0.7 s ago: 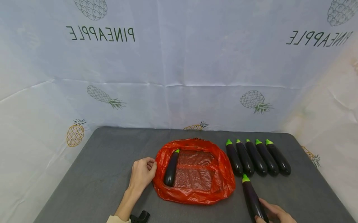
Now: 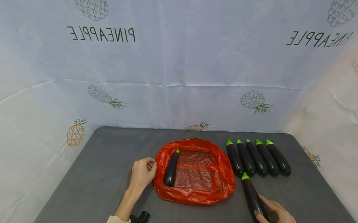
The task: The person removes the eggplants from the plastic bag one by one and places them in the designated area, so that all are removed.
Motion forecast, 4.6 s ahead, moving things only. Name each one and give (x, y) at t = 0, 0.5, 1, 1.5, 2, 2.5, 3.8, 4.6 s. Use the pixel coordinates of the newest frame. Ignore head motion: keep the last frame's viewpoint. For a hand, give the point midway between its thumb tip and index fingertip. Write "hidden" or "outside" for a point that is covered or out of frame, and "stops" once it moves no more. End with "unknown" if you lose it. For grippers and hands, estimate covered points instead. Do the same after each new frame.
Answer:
right hand: (259, 207) (258, 196) (242, 185) (225, 177) (210, 175) (190, 170) (172, 169) (172, 171)

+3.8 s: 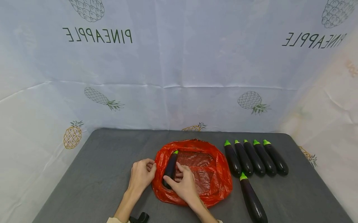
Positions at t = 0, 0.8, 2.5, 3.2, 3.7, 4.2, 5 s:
dark purple eggplant: (170, 169) (171, 169) (186, 166) (206, 167) (223, 170) (239, 176) (269, 194)
right hand: (170, 170) (171, 172) (186, 168) (207, 169) (226, 172) (245, 180) (274, 198)

